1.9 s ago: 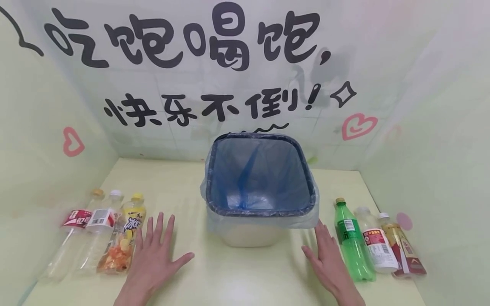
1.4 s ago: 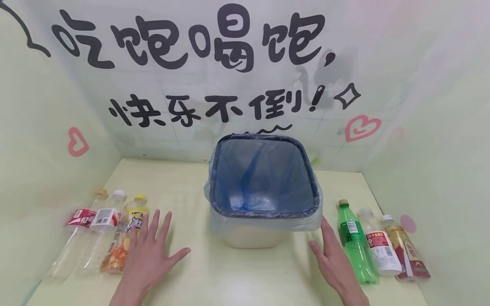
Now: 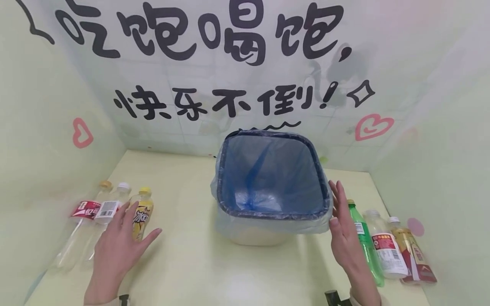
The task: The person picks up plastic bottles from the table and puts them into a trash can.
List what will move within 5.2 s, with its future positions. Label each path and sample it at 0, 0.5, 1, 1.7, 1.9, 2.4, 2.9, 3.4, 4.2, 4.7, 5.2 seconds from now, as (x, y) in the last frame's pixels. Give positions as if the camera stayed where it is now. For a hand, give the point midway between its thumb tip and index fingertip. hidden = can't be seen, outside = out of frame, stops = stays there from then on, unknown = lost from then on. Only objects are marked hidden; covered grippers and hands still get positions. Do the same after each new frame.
yellow iced tea bottle: (137, 221) (137, 221) (139, 218) (141, 216) (140, 209) (146, 193) (167, 172) (193, 162) (218, 160) (234, 159) (239, 158)
left hand: (143, 217) (137, 216) (137, 214) (136, 211) (134, 206) (136, 181) (155, 160) (182, 147) (208, 147) (227, 146) (234, 146)
right hand: (328, 198) (325, 195) (316, 191) (313, 190) stops

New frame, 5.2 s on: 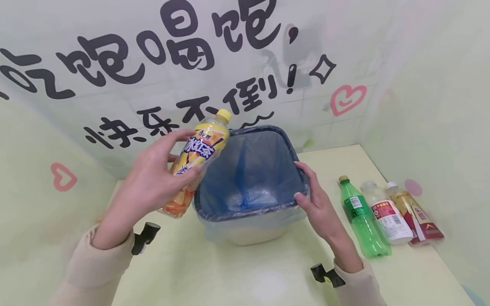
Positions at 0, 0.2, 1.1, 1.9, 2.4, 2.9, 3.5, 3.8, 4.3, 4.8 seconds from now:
yellow iced tea bottle: (196, 162) (200, 162) (226, 160) (245, 165) (246, 203) stops
left hand: (194, 152) (198, 152) (222, 149) (237, 156) (239, 155) (238, 158) (210, 154) (136, 175) (110, 229) (104, 235)

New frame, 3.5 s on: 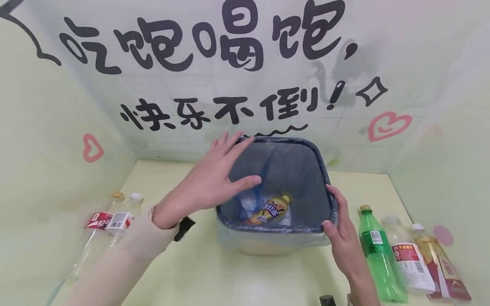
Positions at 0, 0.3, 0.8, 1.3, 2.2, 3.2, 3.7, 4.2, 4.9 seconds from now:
clear water bottle with white cap and red-white label: (119, 224) (119, 224) (119, 224) (123, 222) (123, 221) (128, 221) (130, 221) (129, 220) (127, 217)
left hand: (248, 158) (168, 165) (128, 211) (122, 216) (119, 216) (128, 215) (128, 214) (127, 214) (125, 207)

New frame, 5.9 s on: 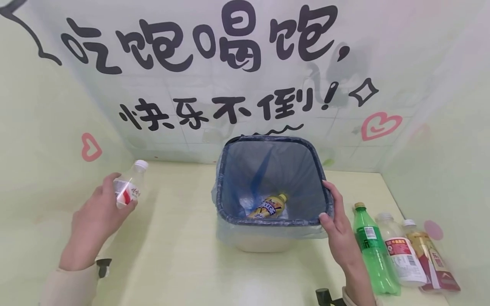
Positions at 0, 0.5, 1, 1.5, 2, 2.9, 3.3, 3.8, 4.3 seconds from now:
clear water bottle with white cap and red-white label: (123, 196) (124, 190) (124, 181) (119, 171) (129, 159) (149, 148) (161, 148) (171, 147) (187, 148)
left hand: (120, 190) (124, 182) (124, 171) (120, 162) (129, 149) (149, 139) (162, 139) (171, 140) (185, 142)

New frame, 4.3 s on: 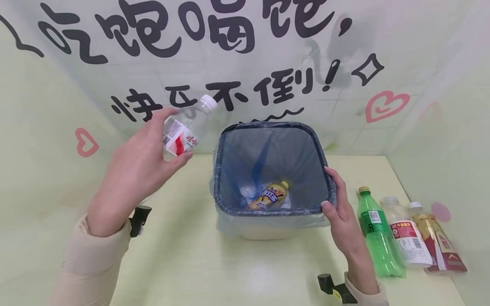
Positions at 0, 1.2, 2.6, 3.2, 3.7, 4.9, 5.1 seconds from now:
clear water bottle with white cap and red-white label: (178, 140) (218, 141) (242, 136) (254, 133) (264, 134) (273, 139) (274, 138)
left hand: (176, 134) (216, 135) (239, 135) (248, 133) (261, 133) (270, 139) (270, 139)

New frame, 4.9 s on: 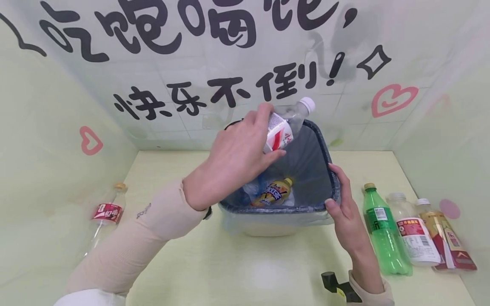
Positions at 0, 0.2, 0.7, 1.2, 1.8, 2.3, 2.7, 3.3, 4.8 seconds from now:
clear water bottle with white cap and red-white label: (276, 135) (277, 135) (281, 135) (271, 186) stops
left hand: (272, 136) (272, 136) (271, 134) (279, 141) (275, 148) (245, 142) (227, 140) (209, 141) (157, 153)

